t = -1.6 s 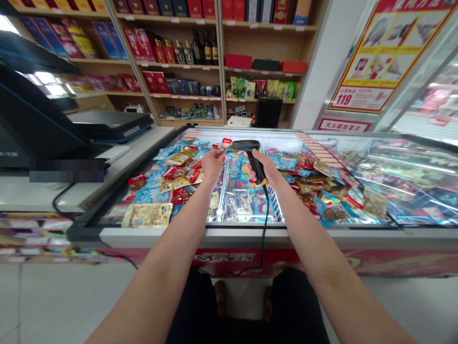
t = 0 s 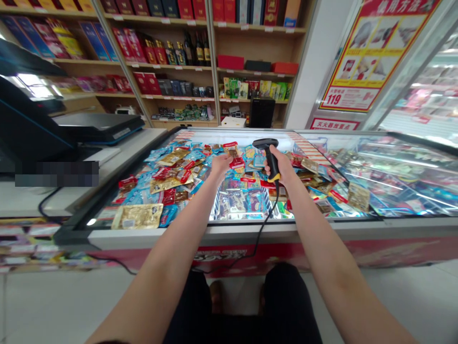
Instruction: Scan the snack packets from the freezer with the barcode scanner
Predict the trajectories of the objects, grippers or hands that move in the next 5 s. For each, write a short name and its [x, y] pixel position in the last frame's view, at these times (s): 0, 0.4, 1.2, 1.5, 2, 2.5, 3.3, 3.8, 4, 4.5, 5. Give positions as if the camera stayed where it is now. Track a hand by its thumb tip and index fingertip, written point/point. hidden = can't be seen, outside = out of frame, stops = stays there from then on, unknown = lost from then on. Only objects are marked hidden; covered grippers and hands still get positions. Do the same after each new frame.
black barcode scanner: [270, 154] [293, 153] [255, 150] [255, 148] [254, 155] [252, 153] [251, 153] [250, 156] stops
small red-topped snack packet: [237, 151] [266, 156] hidden hidden hidden hidden hidden hidden hidden hidden hidden
blue and brown snack packet: hidden hidden hidden hidden hidden [214, 162] [218, 154] stops
right hand: [270, 141]/[267, 155] [293, 139]/[289, 153] [251, 138]/[252, 151] [251, 138]/[253, 151] [251, 144]/[253, 158] [249, 141]/[252, 155] [248, 144]/[250, 156] [246, 146]/[249, 159] stops

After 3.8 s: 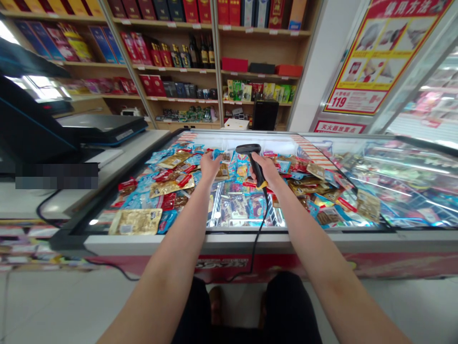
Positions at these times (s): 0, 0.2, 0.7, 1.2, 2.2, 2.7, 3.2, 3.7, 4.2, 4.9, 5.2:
black barcode scanner: [254, 160] [252, 161] [252, 161] [253, 161] [253, 161] [294, 154] [302, 159] [254, 157] [245, 162] [243, 164] [241, 166]
blue and brown snack packet: [223, 156] [221, 155] [222, 155] [222, 154] [223, 155] [253, 151] [270, 159] hidden hidden hidden hidden
small gold snack packet: [223, 171] [223, 171] [223, 171] [223, 171] [223, 171] [223, 171] [223, 171] [222, 171] [222, 161] [217, 156] [218, 155]
left hand: [221, 156]/[220, 158] [221, 155]/[219, 157] [222, 155]/[220, 156] [221, 155]/[220, 156] [221, 156]/[220, 156] [250, 152]/[242, 154] [269, 158]/[265, 160] [229, 169]/[220, 165] [220, 169]/[215, 162] [213, 157]/[213, 156] [211, 156]/[211, 154]
right hand: [250, 150]/[253, 163] [248, 153]/[251, 168] [249, 152]/[251, 166] [249, 152]/[250, 166] [251, 152]/[251, 165] [295, 141]/[290, 155] [303, 146]/[298, 159] [249, 147]/[253, 161] [239, 154]/[243, 164] [238, 158]/[244, 172] [235, 160]/[243, 172]

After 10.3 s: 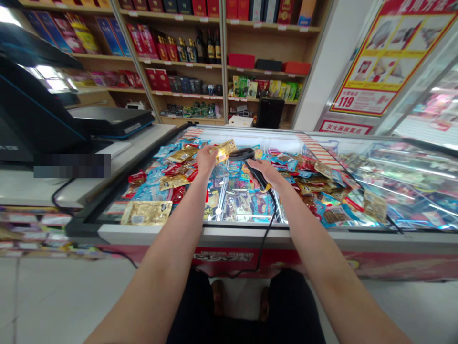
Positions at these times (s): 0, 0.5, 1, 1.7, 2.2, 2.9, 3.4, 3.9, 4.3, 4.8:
black barcode scanner: [250, 162] [250, 162] [250, 161] [265, 158] [307, 155] [274, 157] [251, 159] [250, 159] stops
small gold snack packet: [225, 150] hidden hidden [232, 153] [275, 151] hidden hidden hidden hidden hidden
light blue snack packet: hidden hidden hidden hidden hidden hidden [225, 167] [223, 157] [218, 152] [217, 151]
right hand: [245, 160]/[249, 168] [245, 160]/[249, 168] [244, 160]/[248, 168] [263, 151]/[263, 161] [309, 149]/[303, 157] [269, 151]/[273, 162] [244, 153]/[250, 163] [245, 154]/[250, 164] [243, 156]/[249, 167] [242, 157]/[248, 167]

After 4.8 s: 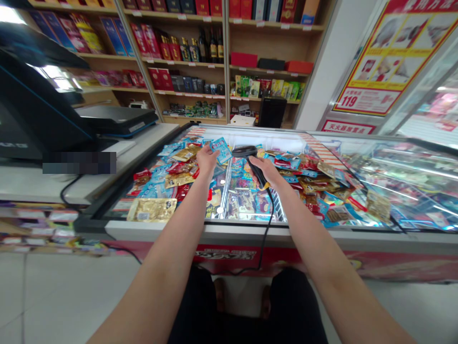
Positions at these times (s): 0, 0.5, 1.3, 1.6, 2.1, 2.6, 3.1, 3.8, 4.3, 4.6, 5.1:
black barcode scanner: [251, 161] [251, 161] [251, 161] [251, 162] [260, 159] [300, 152] [300, 151] [294, 152] [266, 159] stops
light blue snack packet: [220, 150] [221, 149] [220, 149] [220, 149] [225, 152] [265, 155] [274, 160] hidden hidden hidden hidden
large gold snack packet: [152, 209] [152, 209] [152, 209] [152, 209] [152, 209] [152, 209] [152, 209] [152, 209] [152, 209] [156, 199] [189, 169]
left hand: [219, 152]/[217, 148] [219, 152]/[218, 148] [218, 152]/[218, 148] [218, 152]/[219, 148] [222, 154]/[221, 148] [266, 158]/[261, 149] [275, 167]/[268, 157] [265, 166]/[260, 160] [204, 186]/[184, 171] [208, 196]/[181, 176] [228, 178]/[213, 160]
right hand: [246, 156]/[252, 166] [246, 156]/[251, 166] [246, 157]/[251, 167] [246, 157]/[252, 167] [257, 154]/[260, 165] [299, 146]/[297, 155] [298, 147]/[297, 156] [293, 148]/[292, 157] [263, 156]/[266, 163] stops

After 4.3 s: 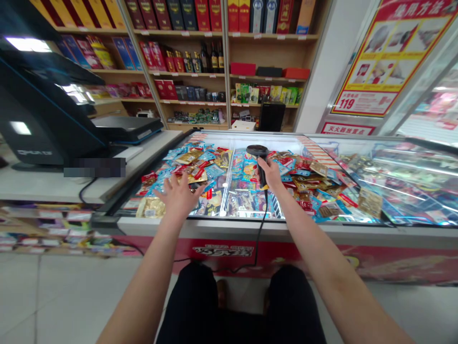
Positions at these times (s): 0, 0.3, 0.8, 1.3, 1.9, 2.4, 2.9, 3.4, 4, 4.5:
black barcode scanner: [260, 160] [260, 162] [259, 161] [261, 157] [257, 157] [256, 159] [255, 159] [252, 161] stops
large gold snack packet: [152, 207] [161, 198] [191, 170] [197, 169] stops
red and brown snack packet: hidden hidden hidden [222, 153] [218, 147] [232, 164] [227, 154] [224, 151] stops
left hand: [204, 186]/[186, 173] [208, 195]/[184, 177] [227, 179]/[213, 163] [222, 155]/[219, 157] [221, 151]/[216, 145] [232, 162]/[232, 163] [225, 156]/[218, 152] [223, 153]/[215, 149] [224, 152]/[218, 150] [225, 149]/[219, 150]
right hand: [257, 157]/[260, 164] [256, 158]/[261, 166] [255, 158]/[259, 165] [257, 151]/[261, 160] [252, 151]/[257, 160] [251, 155]/[257, 162] [251, 156]/[256, 164] [248, 160]/[253, 168] stops

